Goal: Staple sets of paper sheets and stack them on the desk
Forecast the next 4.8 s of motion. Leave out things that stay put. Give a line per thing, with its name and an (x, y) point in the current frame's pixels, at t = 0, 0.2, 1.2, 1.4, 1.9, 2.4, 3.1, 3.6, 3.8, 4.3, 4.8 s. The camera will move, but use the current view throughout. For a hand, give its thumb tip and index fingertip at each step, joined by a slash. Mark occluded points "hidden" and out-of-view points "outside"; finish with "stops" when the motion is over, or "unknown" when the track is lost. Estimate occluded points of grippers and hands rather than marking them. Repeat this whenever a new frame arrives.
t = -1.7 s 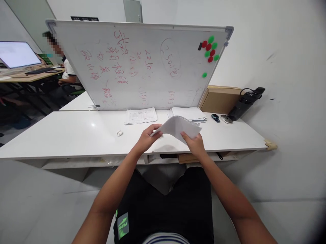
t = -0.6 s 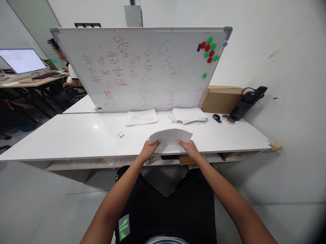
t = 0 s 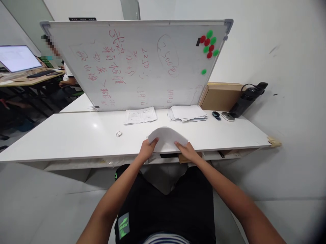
set of blank white sheets: (167, 139) (167, 138) (180, 160) (178, 159) (176, 159) (175, 160) stops
left hand: (158, 139)/(158, 141) (159, 139)/(159, 140) (157, 142)/(158, 136) (160, 130)/(160, 131) (165, 131)/(163, 129) (165, 130)/(162, 130) (166, 132)/(163, 131) (167, 134)/(162, 127) (167, 134)/(162, 128) stops
right hand: (176, 141)/(174, 140) (177, 141)/(175, 139) (188, 165)/(187, 166) (185, 164)/(184, 165) (185, 165)/(183, 164) (184, 165)/(182, 166) stops

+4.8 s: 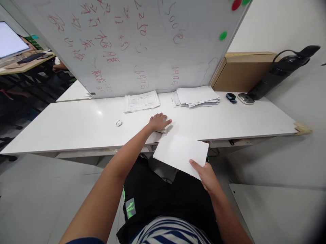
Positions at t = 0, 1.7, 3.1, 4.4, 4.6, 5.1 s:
set of blank white sheets: (181, 153) (202, 146) (142, 102) stops
left hand: (171, 121)/(167, 117) (170, 123)/(166, 117) (144, 128)/(143, 120) unknown
right hand: (191, 160)/(189, 158) (211, 159)/(213, 152) (148, 100)/(152, 99) (196, 107)/(195, 104) (196, 107)/(195, 105) (196, 103)/(198, 102)

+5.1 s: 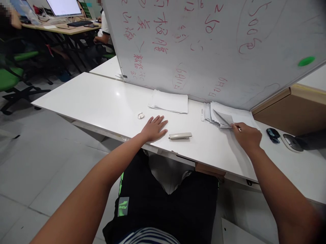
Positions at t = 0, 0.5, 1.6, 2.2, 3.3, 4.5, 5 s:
set of white sheets with printed form: (225, 120) (215, 153) (221, 159) (222, 158) (220, 154) (223, 154) (238, 152)
right hand: (233, 126)/(235, 125) (218, 172)/(217, 170) (233, 131)/(232, 124) (222, 126)/(220, 124) (251, 144)/(252, 136) (204, 162)/(204, 156) (258, 162)/(256, 155)

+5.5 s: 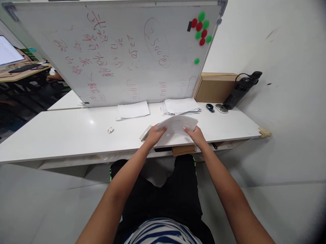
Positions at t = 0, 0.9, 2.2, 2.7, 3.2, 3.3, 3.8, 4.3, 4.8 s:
set of white sheets with printed form: (176, 129) (187, 156) (168, 154) (167, 155) (168, 155) (167, 155) (167, 156) stops
left hand: (167, 128)/(166, 126) (162, 141)/(160, 136) (158, 129)/(155, 126) (158, 129)/(155, 126) (158, 129)/(155, 126) (158, 129)/(155, 127) (160, 130)/(156, 127) (160, 132)/(157, 127) unknown
right hand: (185, 128)/(186, 124) (195, 160)/(194, 156) (176, 158)/(176, 157) stops

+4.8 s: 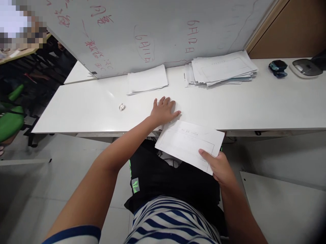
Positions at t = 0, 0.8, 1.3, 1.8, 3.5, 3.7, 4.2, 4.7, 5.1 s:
beige stapler: hidden hidden (161, 118) (161, 117) (159, 110) stops
set of white sheets with printed form: (190, 144) (190, 144) (189, 145) (224, 154) hidden (143, 80) stops
right hand: (199, 149)/(199, 146) (199, 149)/(199, 146) (203, 148)/(202, 145) (243, 159)/(243, 144) unknown

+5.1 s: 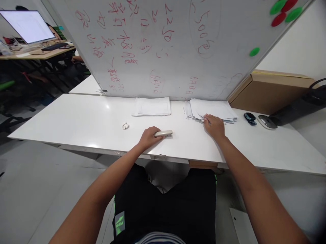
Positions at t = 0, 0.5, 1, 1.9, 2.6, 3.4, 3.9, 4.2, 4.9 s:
set of blank white sheets: hidden hidden hidden hidden (205, 114) (211, 174) (214, 179) (220, 182) (211, 178)
left hand: (163, 137)/(161, 134) (163, 137)/(161, 134) (164, 137)/(162, 134) (164, 137)/(162, 134) (164, 137)/(161, 134) (194, 164)/(193, 157) (199, 170)/(186, 171) (201, 178)/(189, 178) (194, 167)/(190, 165)
right hand: (206, 120)/(204, 117) (209, 118)/(206, 115) (209, 118)/(207, 116) (203, 120)/(204, 118) (209, 118)/(207, 116) (249, 180)/(240, 177) (231, 186)/(239, 174) (241, 191)/(240, 179) (237, 186)/(232, 175)

